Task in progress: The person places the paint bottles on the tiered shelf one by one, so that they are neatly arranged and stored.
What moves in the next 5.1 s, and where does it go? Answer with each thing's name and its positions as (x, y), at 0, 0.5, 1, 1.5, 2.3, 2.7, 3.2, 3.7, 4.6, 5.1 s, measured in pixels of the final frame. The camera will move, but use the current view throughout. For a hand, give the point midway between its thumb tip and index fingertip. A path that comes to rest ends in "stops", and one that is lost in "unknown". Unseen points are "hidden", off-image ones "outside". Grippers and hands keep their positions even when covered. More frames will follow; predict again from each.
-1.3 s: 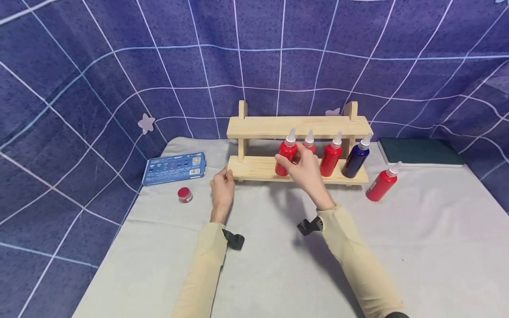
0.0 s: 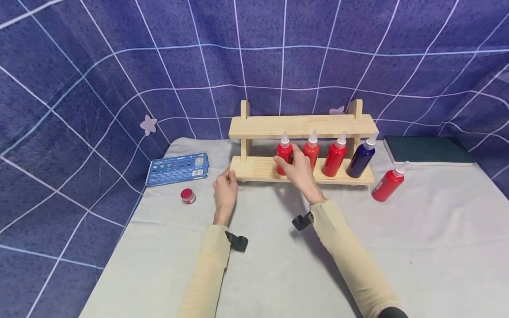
red paint bottle with white nozzle: (389, 184) (389, 184) (389, 184) (389, 184) (389, 184) (391, 182) (391, 183) (397, 176) (341, 171) (309, 172)
right hand: (274, 152) (276, 146) (285, 137) (336, 138) (397, 155) (382, 172) (378, 179) (383, 173) (326, 170) (296, 173)

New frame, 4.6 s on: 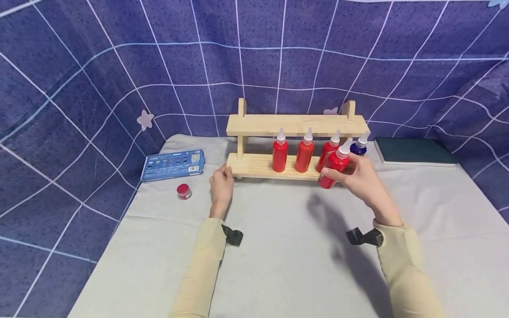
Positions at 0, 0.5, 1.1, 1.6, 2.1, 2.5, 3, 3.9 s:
red paint bottle with white nozzle: (335, 167) (305, 168) (277, 169) (260, 164) (252, 158) (250, 154) stops
right hand: (321, 167) (292, 169) (265, 170) (249, 163) (242, 157) (241, 153) (240, 151) (238, 150)

